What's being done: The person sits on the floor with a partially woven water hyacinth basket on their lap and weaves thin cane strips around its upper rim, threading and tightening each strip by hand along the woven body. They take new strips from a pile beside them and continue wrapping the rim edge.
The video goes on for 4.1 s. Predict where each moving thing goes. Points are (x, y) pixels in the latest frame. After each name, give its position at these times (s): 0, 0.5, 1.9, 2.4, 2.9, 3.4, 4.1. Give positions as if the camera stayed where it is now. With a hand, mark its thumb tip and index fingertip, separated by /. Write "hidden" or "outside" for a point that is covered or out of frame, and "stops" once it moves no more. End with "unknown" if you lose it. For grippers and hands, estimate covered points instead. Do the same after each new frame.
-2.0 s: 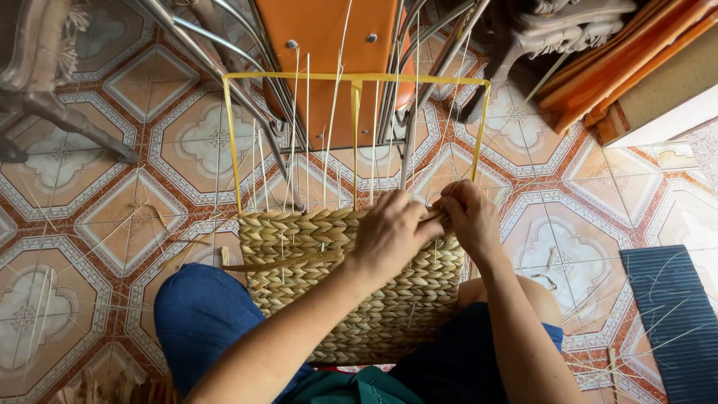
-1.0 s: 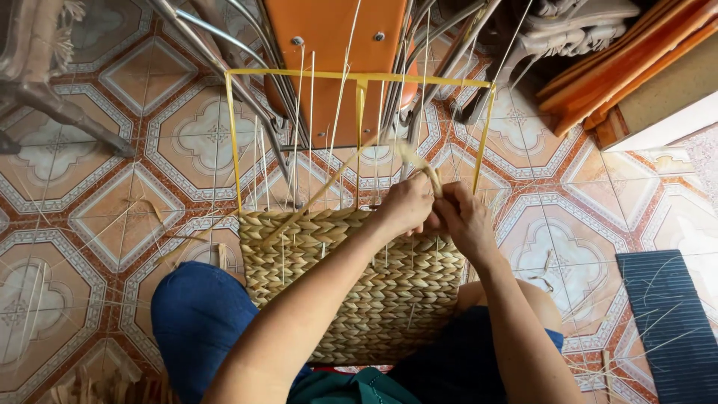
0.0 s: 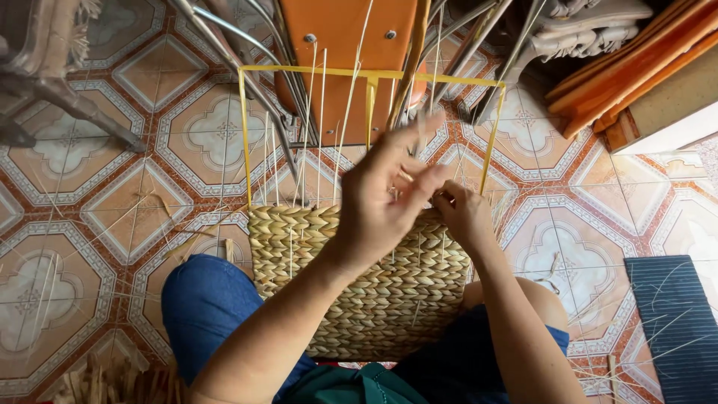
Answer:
dried water hyacinth strip with narrow tip: (414, 62) (377, 118) (310, 186) (322, 204) (328, 206) (333, 223) (299, 303)
left hand: (438, 175)/(429, 128) (407, 205)/(403, 200) (410, 199)/(402, 181) (417, 207)/(420, 212) (405, 203)/(397, 200) (384, 270)/(377, 249) (415, 216)/(405, 207)
right hand: (434, 197)/(438, 195) (437, 193)/(438, 192) (426, 194)/(422, 191) (433, 195)/(435, 190) (426, 199)/(422, 193) (461, 184)/(451, 174) (453, 201)/(455, 185)

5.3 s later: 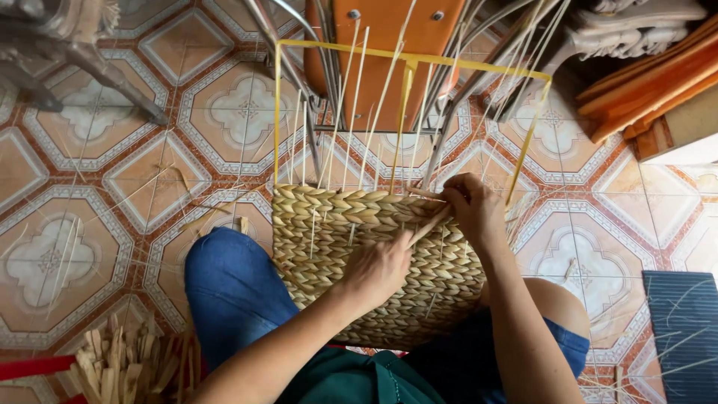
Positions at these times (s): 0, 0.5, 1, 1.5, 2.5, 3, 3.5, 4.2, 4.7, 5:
dried water hyacinth strip with narrow tip: (417, 236) (385, 257) (387, 262) (375, 263) (400, 251) (318, 223) (303, 226) (326, 225) (321, 215) (312, 236)
pale flat water hyacinth strip: hidden hidden hidden (100, 286) (336, 205) (344, 203) (340, 203) (392, 102) (332, 201) (324, 204)
left hand: (407, 252)/(404, 244) (176, 281)/(183, 265) (205, 298)/(195, 302) (68, 190)/(80, 185) (446, 203)/(446, 208) (450, 225)/(436, 194) (419, 188)/(412, 192) (436, 200)/(429, 210) (402, 201)/(388, 193) (419, 223)/(420, 196)
right hand: (447, 190)/(449, 186) (470, 188)/(471, 188) (467, 189)/(467, 188) (467, 194)/(471, 190) (457, 221)/(463, 220) (454, 194)/(456, 190) (428, 204)/(430, 193) (445, 193)/(443, 193) (440, 195)/(442, 192) (447, 188)/(448, 182)

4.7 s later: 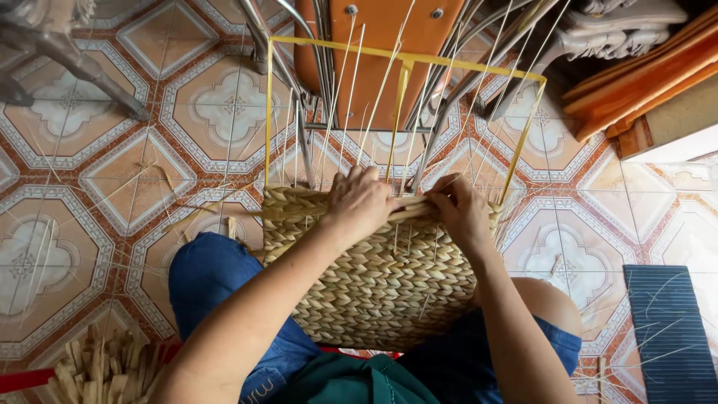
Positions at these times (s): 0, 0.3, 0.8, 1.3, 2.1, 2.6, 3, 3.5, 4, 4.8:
dried water hyacinth strip with narrow tip: (314, 213) (306, 236) (342, 113) (449, 94) (296, 225) (313, 144) (304, 232) (303, 246) (306, 239) (403, 42)
pale flat water hyacinth strip: (325, 199) (318, 202) (302, 207) (319, 208) (308, 208) (376, 160) (369, 148) (318, 79) (297, 158) (311, 218)
left hand: (397, 197)/(383, 189) (414, 219)/(415, 192) (417, 180)/(399, 181) (427, 205)/(422, 203) (389, 205)/(391, 186) (409, 187)/(393, 181) (416, 189)/(409, 187) (406, 183)/(386, 133) (387, 222)/(382, 190) (381, 188)/(384, 178)
right hand: (435, 190)/(437, 187) (443, 183)/(444, 177) (419, 187)/(423, 184) (430, 187)/(429, 187) (429, 181)/(430, 180) (409, 188)/(410, 181) (427, 178)/(424, 177) (409, 185)/(403, 181) (417, 179)/(421, 174) (405, 177)/(413, 171)

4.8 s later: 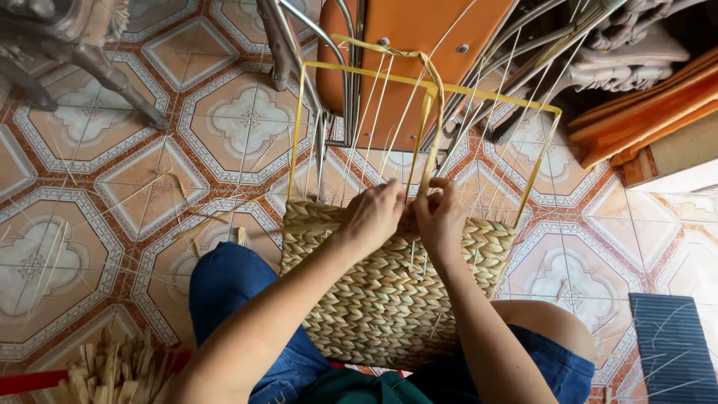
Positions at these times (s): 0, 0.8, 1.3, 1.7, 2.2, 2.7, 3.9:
dried water hyacinth strip with narrow tip: (424, 62) (323, 221) (340, 226) (286, 187) (280, 200) (274, 213) (290, 189)
pale flat water hyacinth strip: (325, 227) (349, 173) (309, 200) (315, 144) (360, 154) (284, 202) (293, 204)
left hand: (395, 200)/(398, 190) (330, 198)/(335, 189) (336, 229)/(329, 222) (379, 209)/(366, 207) (393, 222)/(393, 211) (354, 200)/(355, 196) (347, 207)/(353, 193)
right hand: (420, 190)/(428, 185) (420, 192)/(413, 180) (401, 207)/(398, 189) (394, 199)/(394, 195) (401, 196)/(396, 191) (384, 206)/(379, 188) (388, 192)/(378, 187)

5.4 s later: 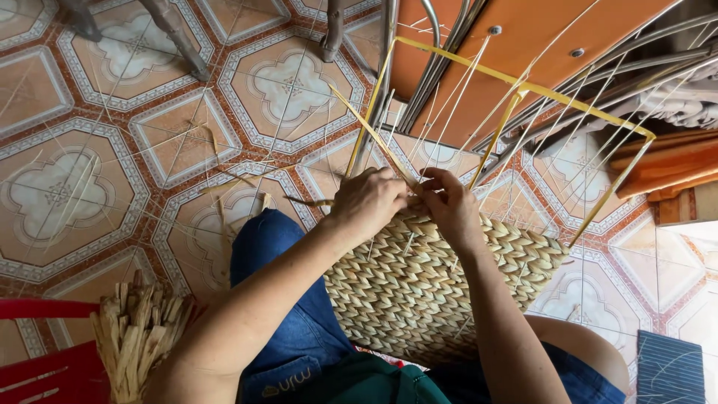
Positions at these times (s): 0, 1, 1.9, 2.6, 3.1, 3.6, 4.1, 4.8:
dried water hyacinth strip with narrow tip: (325, 203) (338, 202) (332, 203) (332, 183) (371, 205) (304, 171) (422, 115) (368, 197)
pale flat water hyacinth strip: (376, 137) (407, 253) (364, 259) (471, 120) (337, 168) (326, 157) (328, 195) (373, 178)
left hand: (405, 208)/(397, 196) (438, 169)/(431, 162) (398, 207)/(400, 195) (422, 183)/(424, 178) (371, 178)/(360, 178) (384, 190)/(384, 177) (403, 176)/(399, 184) (369, 173)/(363, 171)
right hand: (426, 191)/(426, 172) (458, 210)/(447, 202) (449, 192)/(447, 184) (435, 188)/(432, 187) (418, 186)/(422, 185) (404, 196)/(403, 182) (416, 183)/(417, 181) (404, 186)/(407, 179)

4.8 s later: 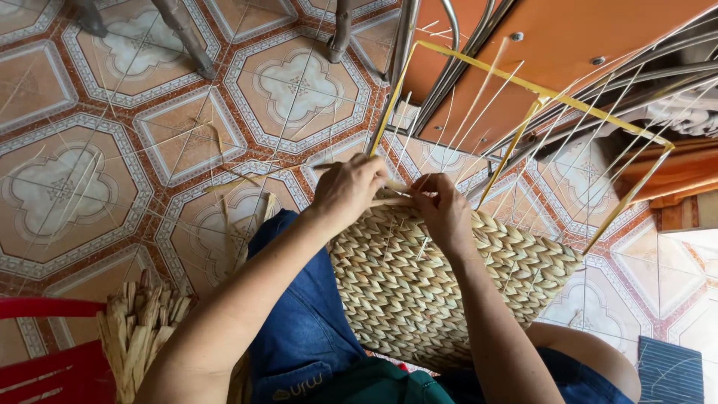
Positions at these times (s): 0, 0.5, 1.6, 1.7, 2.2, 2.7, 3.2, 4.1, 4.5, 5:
dried water hyacinth strip with narrow tip: (381, 202) (387, 131) (335, 173) (335, 178) (338, 176) (342, 182) (351, 189) (353, 177) stops
pale flat water hyacinth strip: (387, 183) (371, 187) (380, 184) (382, 186) (435, 139) (352, 171) (356, 180) (356, 169) stops
left hand: (384, 178)/(377, 175) (411, 195)/(406, 199) (381, 197)/(384, 186) (390, 194)/(386, 183) (402, 180)/(410, 182) (387, 183)/(377, 172) (248, 159)/(241, 142) (254, 321)/(253, 319) (219, 326)/(219, 320) (213, 313)/(226, 302)
right hand: (419, 192)/(421, 185) (428, 190)/(429, 184) (416, 191)/(414, 183) (401, 198)/(404, 188) (419, 188)/(420, 185) (409, 188)/(403, 184) (429, 194)/(428, 178) (444, 219)/(438, 218) (444, 222)/(439, 218) (415, 233)/(409, 225)

